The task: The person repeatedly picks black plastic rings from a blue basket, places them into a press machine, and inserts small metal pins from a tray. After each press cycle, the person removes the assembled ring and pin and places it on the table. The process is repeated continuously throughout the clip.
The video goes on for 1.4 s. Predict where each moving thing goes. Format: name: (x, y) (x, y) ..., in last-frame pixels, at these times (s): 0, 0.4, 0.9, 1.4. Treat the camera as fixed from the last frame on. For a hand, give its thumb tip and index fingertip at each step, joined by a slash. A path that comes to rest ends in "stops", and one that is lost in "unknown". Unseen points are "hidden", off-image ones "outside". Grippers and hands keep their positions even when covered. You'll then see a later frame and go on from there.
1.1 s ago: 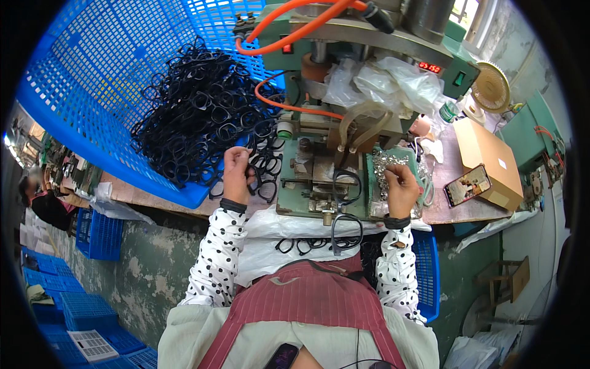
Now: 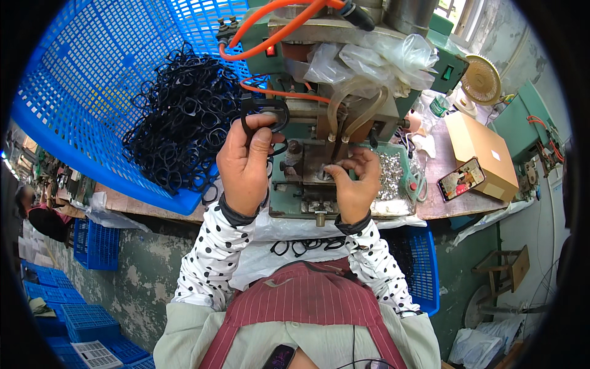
black plastic eyeglass frame: (265, 132) (338, 206) (341, 210) (341, 211)
left hand: (266, 130)/(270, 120) (316, 209)/(335, 197) (331, 217)/(350, 207) (259, 136)/(251, 127)
right hand: (329, 168)/(351, 151) (342, 162)/(363, 141) (388, 183)/(395, 180) (396, 174)/(398, 172)

